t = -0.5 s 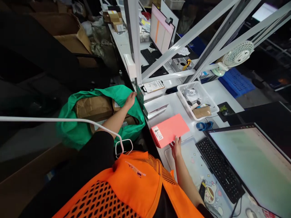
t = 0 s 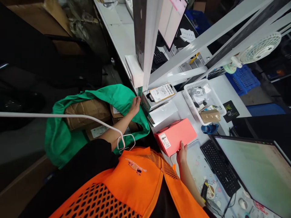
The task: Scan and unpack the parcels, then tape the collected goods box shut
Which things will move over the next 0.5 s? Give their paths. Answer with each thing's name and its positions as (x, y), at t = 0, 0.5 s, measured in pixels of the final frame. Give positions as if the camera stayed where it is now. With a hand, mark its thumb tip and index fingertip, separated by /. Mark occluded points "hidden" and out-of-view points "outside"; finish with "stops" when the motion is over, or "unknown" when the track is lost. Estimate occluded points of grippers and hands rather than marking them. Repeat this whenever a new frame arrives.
flat pink box with white label: (177, 137) (174, 130)
left hand: (138, 97)/(140, 99) (143, 103)/(142, 101)
right hand: (182, 141)/(183, 139) (179, 134)/(181, 132)

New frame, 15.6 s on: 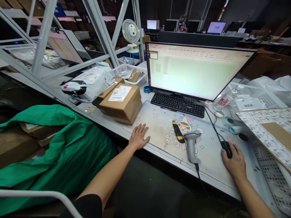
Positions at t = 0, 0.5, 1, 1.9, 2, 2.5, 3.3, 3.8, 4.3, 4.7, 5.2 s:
black wired mouse: (226, 149) (231, 142) (225, 140) (222, 141) (225, 145) (220, 151) stops
right hand: (222, 150)/(228, 141) (226, 144)/(232, 136) (221, 142)/(227, 134) (222, 145)/(228, 137) (218, 146)/(225, 138) (215, 151)/(223, 143) (217, 151)/(220, 144) stops

